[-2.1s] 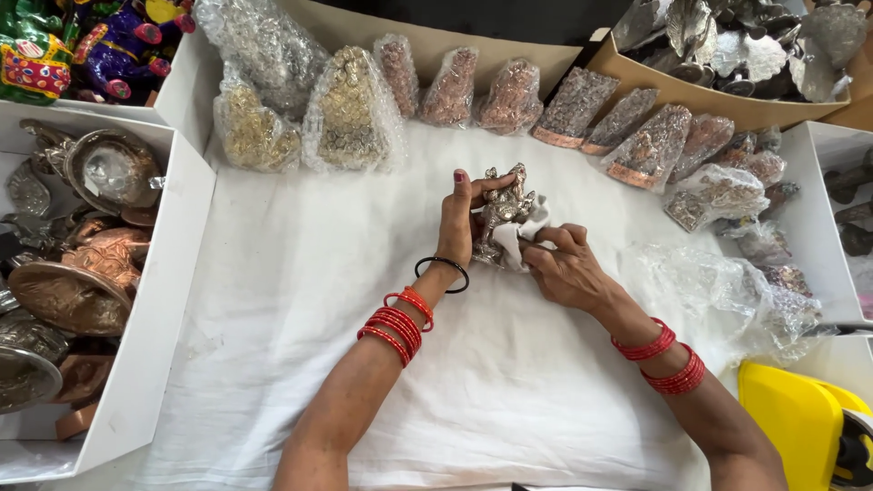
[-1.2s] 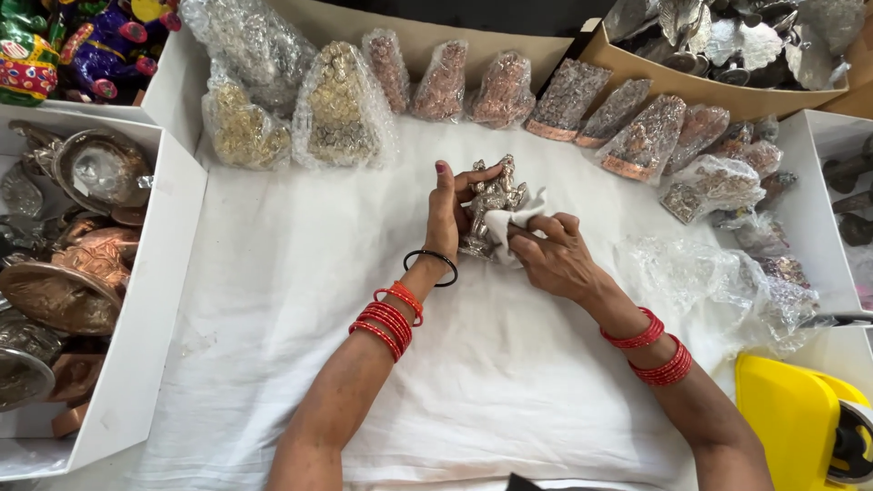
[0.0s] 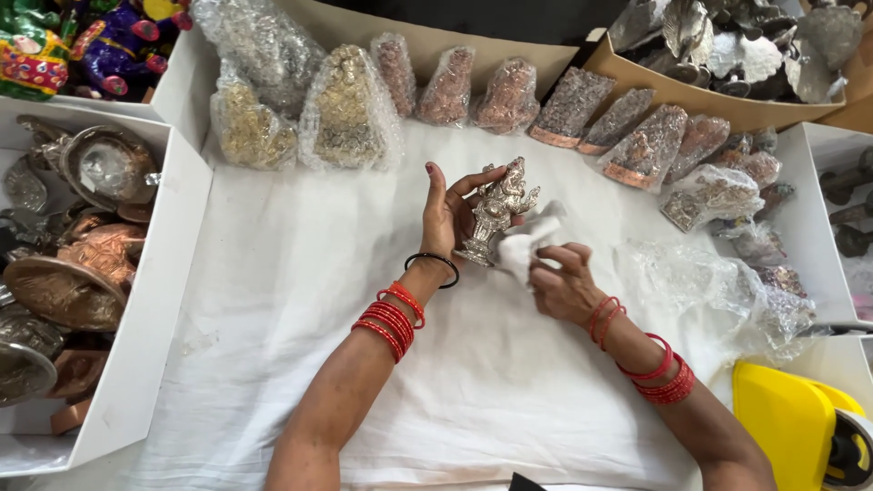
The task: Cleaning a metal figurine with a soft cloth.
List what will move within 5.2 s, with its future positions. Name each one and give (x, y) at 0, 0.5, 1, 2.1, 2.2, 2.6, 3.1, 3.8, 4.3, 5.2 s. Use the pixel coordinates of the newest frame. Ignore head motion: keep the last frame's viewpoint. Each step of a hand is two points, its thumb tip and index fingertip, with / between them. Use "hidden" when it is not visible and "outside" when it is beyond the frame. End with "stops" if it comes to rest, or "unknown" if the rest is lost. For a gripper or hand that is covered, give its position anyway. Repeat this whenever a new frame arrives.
small white soft cloth: (527, 241) (511, 239) (506, 233) (512, 234) (505, 225) (513, 229) (513, 228) (517, 230) (510, 215) (507, 211)
right hand: (534, 275)/(533, 277) (519, 263)/(517, 260) (512, 257)/(508, 252) (521, 255)/(509, 251) (516, 250)/(506, 248) (522, 251)/(518, 248) (521, 250)/(519, 243) (525, 248)/(520, 240) (520, 242)/(511, 236) (515, 236)/(510, 229)

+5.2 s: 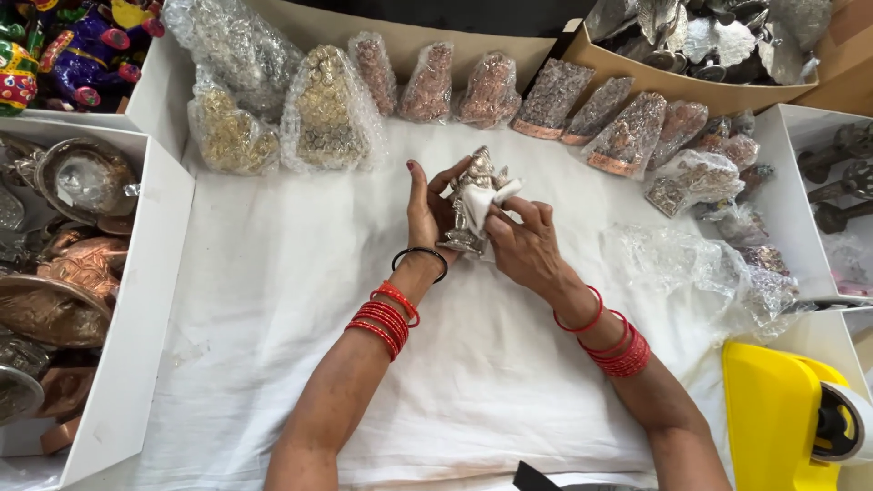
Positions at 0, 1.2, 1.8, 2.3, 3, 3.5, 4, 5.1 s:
small white soft cloth: (484, 202) (502, 184) (509, 188) (511, 192) (513, 189) (507, 183) (498, 196) (514, 187)
left hand: (405, 164)/(470, 159) (440, 164)/(457, 152) (458, 175)/(460, 146) (461, 177)/(468, 156) (453, 177)/(460, 157) (451, 172)/(455, 151) (447, 171)/(450, 149) (464, 177)/(466, 157)
right hand: (495, 226)/(488, 220) (495, 216)/(513, 179) (506, 227)/(525, 185) (500, 225)/(524, 186) (499, 222)/(529, 190) (505, 223)/(531, 170) stops

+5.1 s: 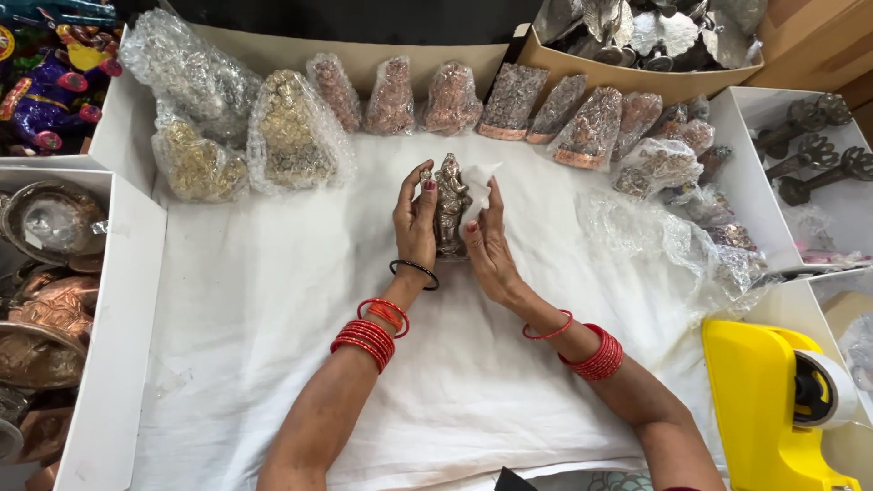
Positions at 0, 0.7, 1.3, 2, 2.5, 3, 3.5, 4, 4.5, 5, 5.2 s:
silver metal deity figurine: (450, 206) (449, 206) (442, 199) (460, 202) (461, 200) (439, 199) (473, 218) (441, 207) (445, 211) (451, 205) (448, 205)
small white soft cloth: (479, 191) (472, 214) (471, 210) (482, 218) (478, 228) (470, 204) (491, 213) (467, 200) (468, 211) (500, 220) (499, 219)
left hand: (431, 185)/(433, 166) (437, 186)/(426, 164) (425, 178)/(417, 154) (463, 200)/(443, 165) (460, 198)/(442, 167) (433, 186)/(411, 157) (449, 196)/(459, 182) (427, 182)/(428, 168) (434, 185)/(450, 174) (431, 183)/(452, 172) (427, 179)/(451, 170)
right hand: (471, 222)/(491, 177) (464, 232)/(468, 203) (493, 225)/(491, 194) (487, 237)/(499, 186) (467, 247)/(504, 191) (449, 273)/(472, 207) (505, 217)/(511, 174) (455, 256)/(463, 200) (474, 242)/(484, 189) (560, 175)/(542, 195) (552, 174)/(547, 178)

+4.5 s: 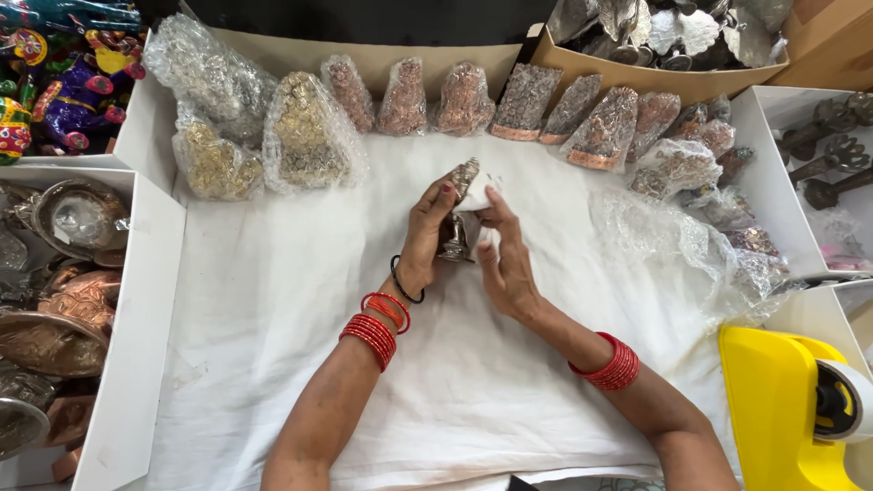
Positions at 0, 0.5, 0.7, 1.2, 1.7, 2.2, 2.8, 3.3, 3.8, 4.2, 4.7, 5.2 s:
silver metal deity figurine: (456, 211) (462, 205) (459, 205) (437, 198) (442, 197) (442, 202) (436, 212) (430, 211) (431, 210) (433, 216) (408, 215) (408, 215)
small white soft cloth: (479, 211) (512, 220) (510, 219) (489, 218) (516, 213) (559, 202) (574, 205) (493, 243) (489, 268) (486, 261) (516, 258) (536, 237)
left hand: (445, 185)/(461, 174) (442, 184)/(463, 172) (438, 180)/(461, 170) (406, 174)/(441, 167) (411, 173)/(435, 163) (458, 193)/(439, 165) (453, 195)/(440, 172) (422, 177)/(432, 179) (421, 175)/(430, 176) (445, 200)/(438, 178) (518, 248)/(483, 208) (529, 240)/(523, 237)
right hand: (485, 244)/(495, 189) (573, 175)/(555, 195) (565, 174)/(560, 177) (493, 225)/(512, 209) (536, 219)/(538, 185) (594, 206)/(559, 193) (614, 215)/(574, 193) (517, 257)/(503, 247) (510, 256)/(499, 240) (515, 246)/(517, 223) (544, 232)/(536, 220) (556, 226)/(551, 217)

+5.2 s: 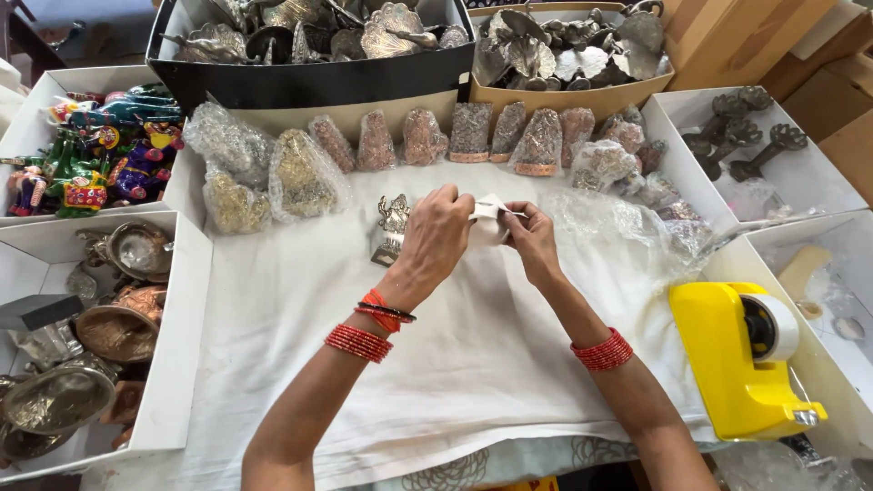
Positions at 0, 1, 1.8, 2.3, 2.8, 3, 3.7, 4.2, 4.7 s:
silver metal deity figurine: (391, 229) (391, 229) (391, 229) (391, 229) (391, 229) (392, 211) (391, 219) (445, 232) (465, 245)
small white soft cloth: (488, 222) (510, 244) (478, 239) (481, 225) (463, 232) (462, 234) (485, 211) (447, 214) (462, 216)
left hand: (468, 214)/(462, 212) (487, 234)/(498, 226) (444, 226)/(439, 203) (432, 213)/(421, 188) (376, 201)/(365, 178) (394, 200)/(385, 178) (397, 224)/(370, 213) (433, 211)/(441, 215) (439, 201)/(473, 214)
right hand: (504, 212)/(501, 207) (507, 252)/(518, 248) (512, 208)/(517, 200) (518, 202)/(520, 176) (507, 194)/(507, 183) (482, 203)/(489, 201) (514, 189)/(511, 191) (467, 239)/(452, 209) (487, 225)/(469, 214)

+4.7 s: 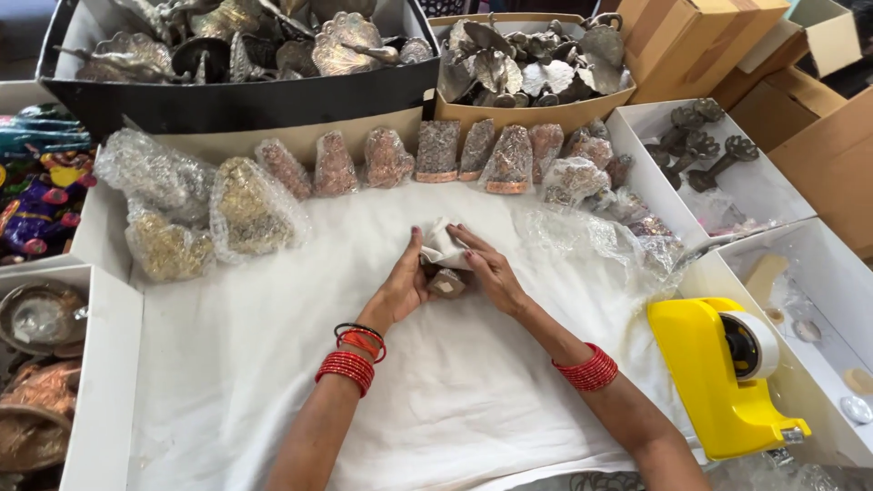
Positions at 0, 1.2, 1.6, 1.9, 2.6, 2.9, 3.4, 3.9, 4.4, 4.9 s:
silver metal deity figurine: (445, 273) (458, 272) (458, 275) (455, 279) (458, 273) (457, 273) (463, 274) (470, 273) (456, 268) (457, 272)
small white soft cloth: (442, 244) (456, 235) (452, 234) (457, 239) (449, 240) (464, 225) (469, 224) (483, 231) (469, 232) (470, 233)
left hand: (415, 229)/(451, 240) (432, 248)/(455, 235) (440, 253)/(456, 240) (432, 251)/(451, 241) (433, 253)/(450, 236) (440, 254)/(458, 239) (452, 261)/(462, 241) (463, 265)/(473, 245) (449, 257)/(456, 237) (451, 258)/(456, 239)
right hand: (468, 253)/(449, 242) (477, 237)/(468, 224) (466, 244)/(463, 229) (455, 267)/(450, 254) (463, 249)/(462, 239) (470, 244)/(473, 245) (477, 236)/(480, 237) (490, 228)/(493, 231) (468, 250)/(471, 246) (469, 256)/(468, 239)

